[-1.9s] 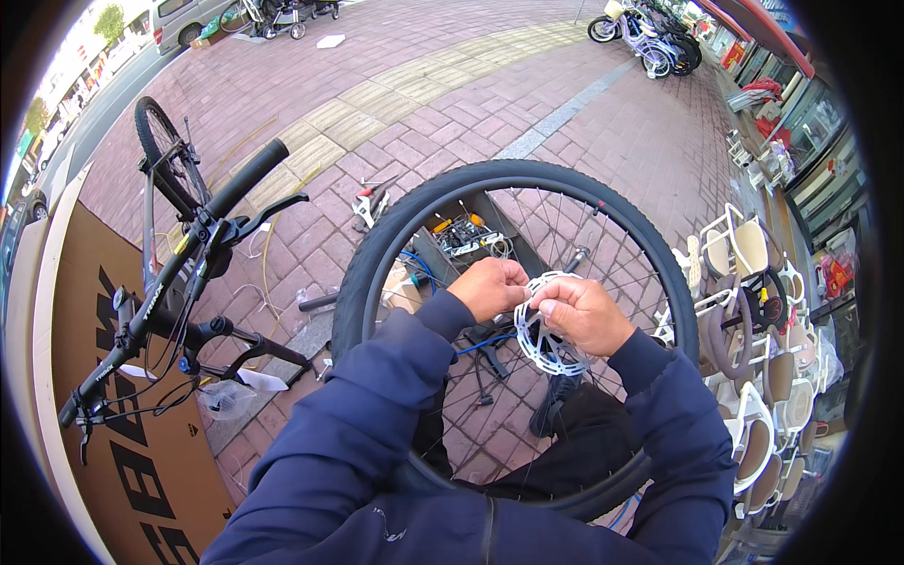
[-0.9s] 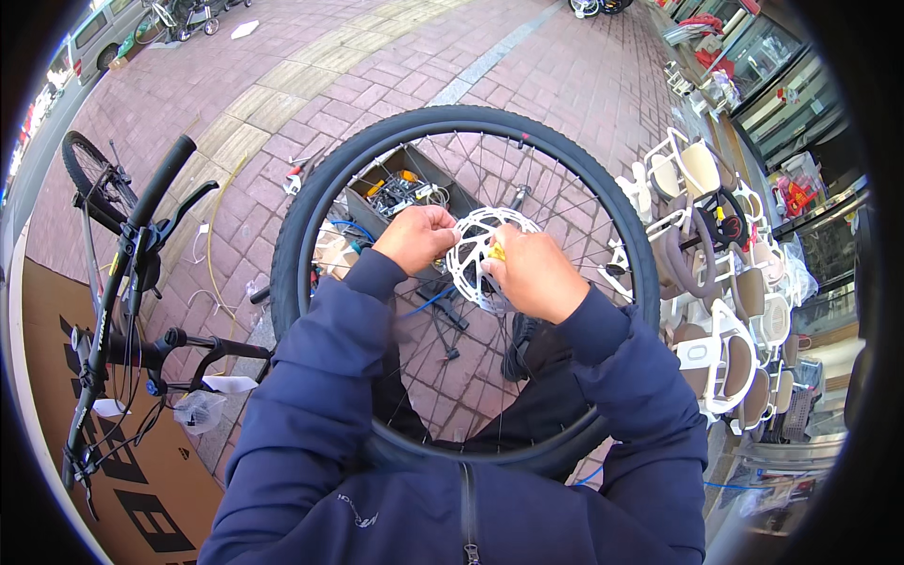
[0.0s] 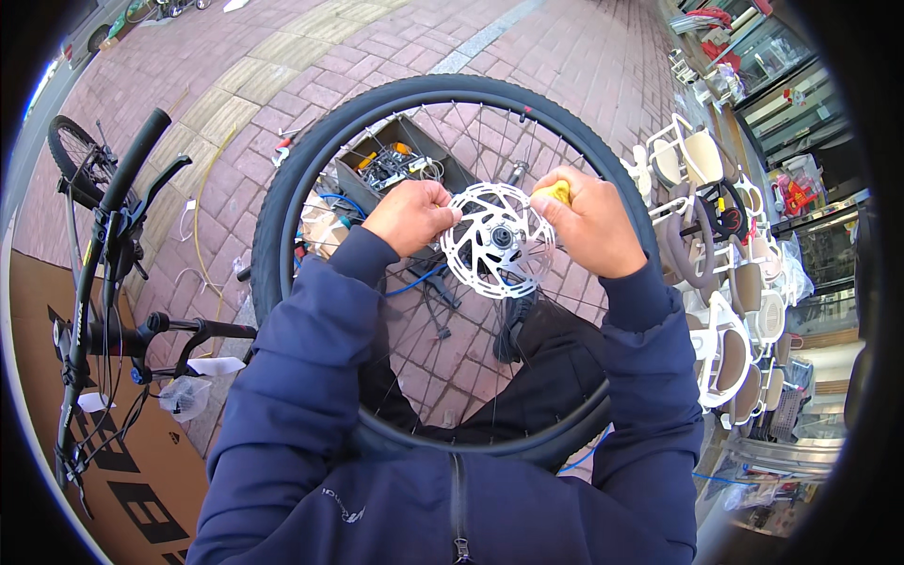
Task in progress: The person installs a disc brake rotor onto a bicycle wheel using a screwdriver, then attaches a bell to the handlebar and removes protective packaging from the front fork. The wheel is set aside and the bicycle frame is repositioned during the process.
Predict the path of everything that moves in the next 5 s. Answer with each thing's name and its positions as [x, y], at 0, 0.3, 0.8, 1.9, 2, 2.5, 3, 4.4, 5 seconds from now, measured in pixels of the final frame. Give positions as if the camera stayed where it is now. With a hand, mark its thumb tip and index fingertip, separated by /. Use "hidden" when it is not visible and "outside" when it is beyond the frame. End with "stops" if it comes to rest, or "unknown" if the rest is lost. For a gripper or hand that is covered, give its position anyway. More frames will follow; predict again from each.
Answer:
yellow-handled screwdriver: [552, 195] [522, 240] [521, 239] [526, 229] [579, 197] [540, 228] [529, 236] [542, 213] [528, 221]
right hand: [534, 199]/[541, 198] [510, 252]/[515, 240] [514, 253]/[512, 240] [513, 224]/[529, 224] [546, 201]/[557, 208] [520, 238]/[533, 238] [510, 243]/[532, 239] [523, 219]/[535, 220] [515, 240]/[525, 225]

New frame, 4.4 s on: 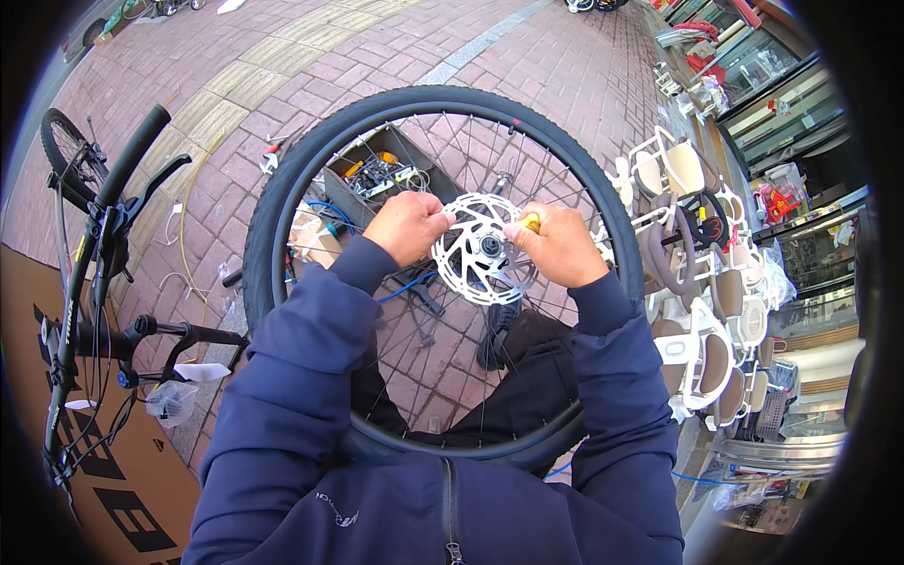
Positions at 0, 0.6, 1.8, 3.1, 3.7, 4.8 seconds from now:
yellow-handled screwdriver: [528, 222] [515, 229] [515, 231] [513, 208] [497, 211] [499, 223]
right hand: [510, 227]/[522, 229] [502, 248]/[512, 234] [500, 237]/[524, 233] [494, 210]/[508, 217] [488, 223]/[500, 214] [482, 227]/[510, 222]

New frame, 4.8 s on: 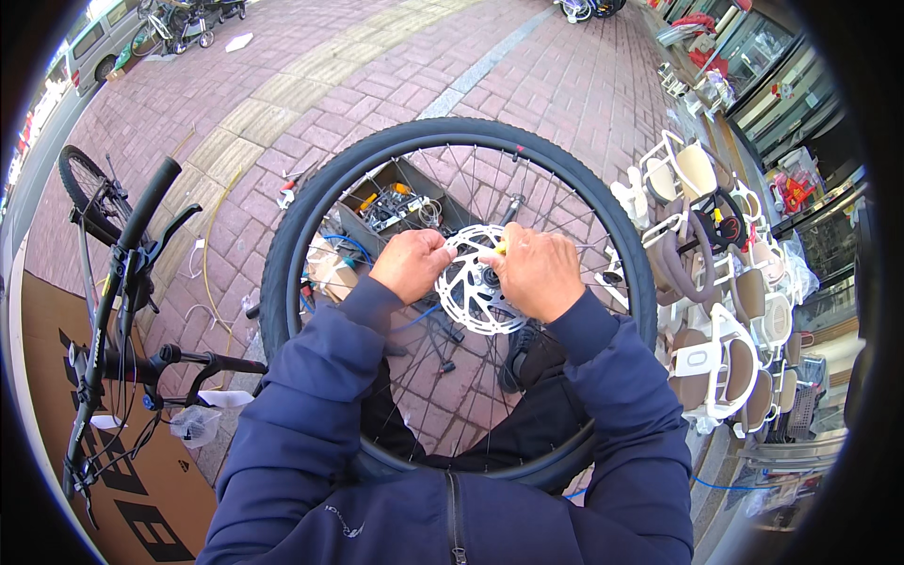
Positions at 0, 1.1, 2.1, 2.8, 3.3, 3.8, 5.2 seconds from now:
yellow-handled screwdriver: [501, 249] [499, 243] [489, 253] [493, 242] [497, 251] [493, 264] [484, 267]
right hand: [485, 254]/[513, 248] [482, 253]/[500, 250] [472, 263]/[496, 249] [473, 250]/[496, 249] [477, 259]/[498, 259] [474, 273]/[494, 266] [467, 281]/[496, 270]

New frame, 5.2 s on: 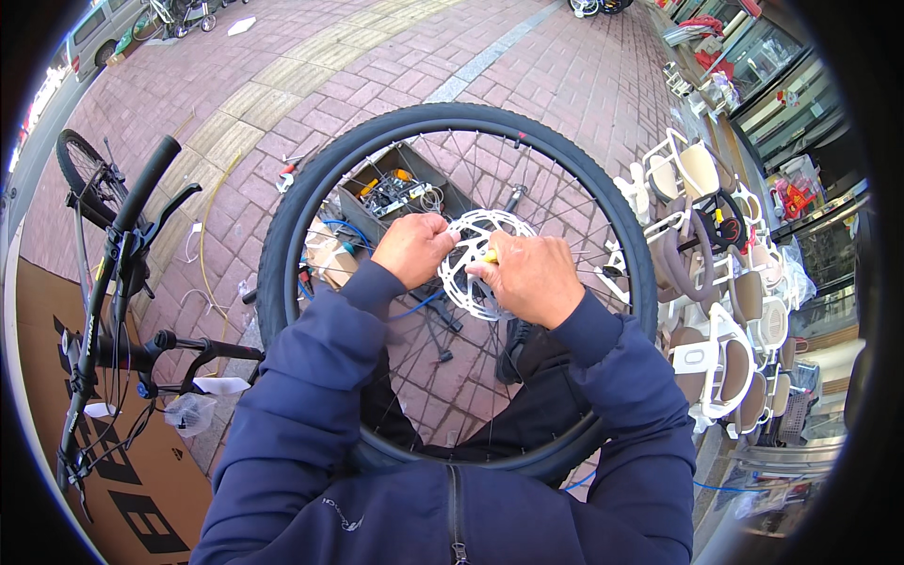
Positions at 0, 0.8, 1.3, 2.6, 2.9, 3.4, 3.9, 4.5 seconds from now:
bicycle wheel with disc rotor: [460, 290] [465, 282] [464, 281] [620, 265] [558, 258] [576, 268] [568, 285] [476, 294]
yellow-handled screwdriver: [489, 256] [485, 256] [576, 198] [776, 405] [719, 394] [721, 326] [671, 282] [689, 284]
left hand: [457, 238]/[442, 247] [452, 234]/[440, 243] [447, 235]/[430, 243] [486, 179]/[490, 197] [444, 207]/[453, 216] [451, 238]/[458, 214] [590, 401]/[564, 234] [488, 279]/[509, 231]
right hand: [472, 270]/[500, 259] [465, 264]/[495, 256] [560, 204]/[579, 205] [771, 416]/[775, 343] [695, 405]/[720, 295] [725, 351]/[652, 239] [630, 325]/[606, 236] [655, 273]/[647, 259]

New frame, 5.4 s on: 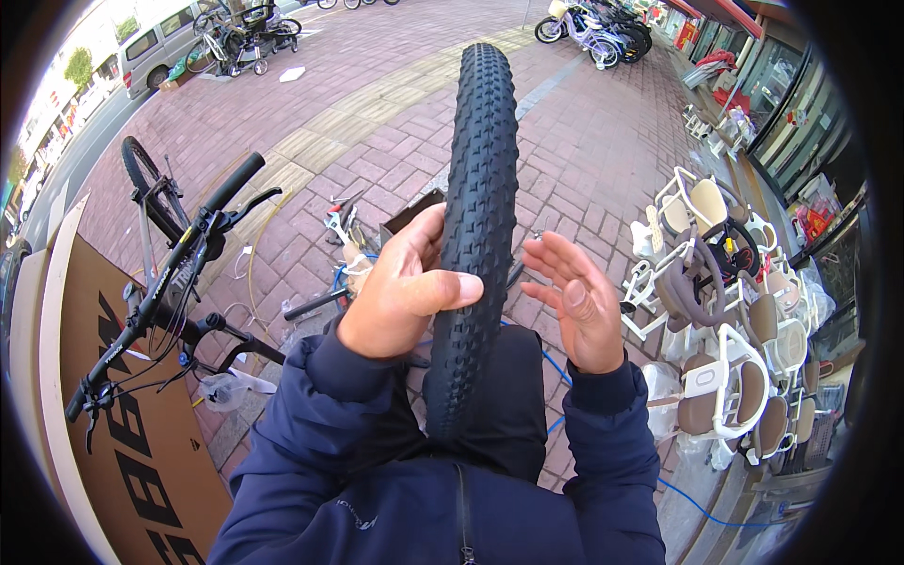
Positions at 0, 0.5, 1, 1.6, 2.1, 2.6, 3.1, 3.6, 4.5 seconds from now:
bicycle wheel with disc rotor: [475, 240] [485, 253] [476, 242] [536, 149] [487, 128] [410, 150] [566, 213] [586, 189] [545, 280]
left hand: [475, 279]/[485, 215] [488, 322]/[499, 237] [499, 238]/[502, 194] [324, 382]/[327, 378] [324, 465]/[325, 466] [215, 496]/[215, 491] [174, 448]/[175, 440] [223, 428]/[214, 418] [229, 476]/[215, 475]
right hand: [567, 293]/[549, 251] [494, 301]/[483, 241] [458, 349]/[518, 236] [628, 140]/[618, 116] [559, 107]/[551, 82] [480, 95]/[468, 85] [702, 96]/[660, 103] [679, 166]/[673, 166] [586, 346]/[573, 343]

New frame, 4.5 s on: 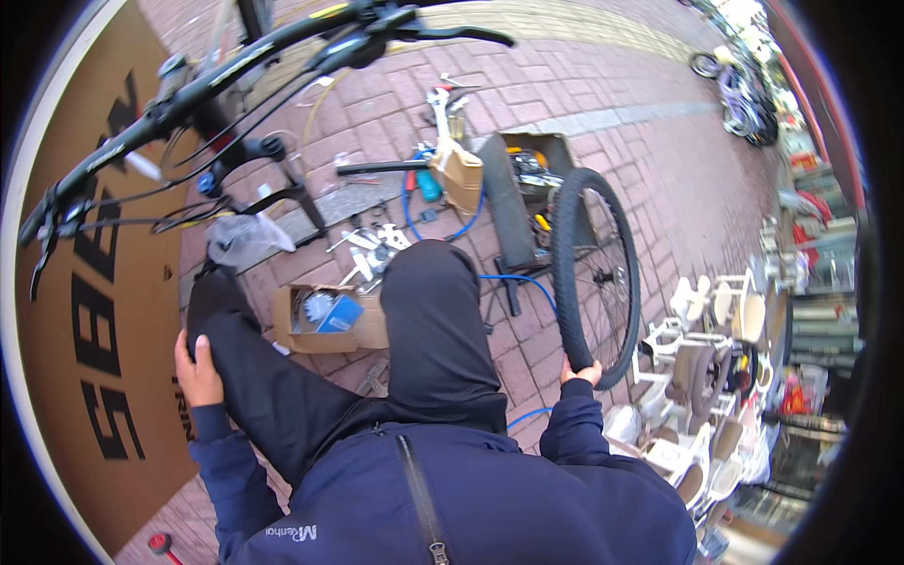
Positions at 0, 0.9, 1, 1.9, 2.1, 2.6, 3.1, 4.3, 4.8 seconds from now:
small cardboard parts box: [325, 318] [325, 318] [325, 318] [325, 318] [325, 318] [320, 317] [337, 315] [356, 263] [431, 196]
left hand: [200, 339]/[182, 330] [201, 342]/[199, 357] [195, 348]/[193, 360] [260, 306]/[247, 301] [254, 310]/[240, 308] [257, 324]/[241, 321] [266, 319]/[250, 311] [286, 315]/[270, 292] [290, 301]/[274, 293]
right hand: [599, 359]/[588, 349] [561, 332]/[551, 329] [552, 319]/[542, 319] [487, 383]/[520, 382] [391, 324]/[402, 315] [337, 300]/[339, 281] [355, 339]/[357, 328] [375, 264]/[384, 261] [472, 188]/[490, 181]

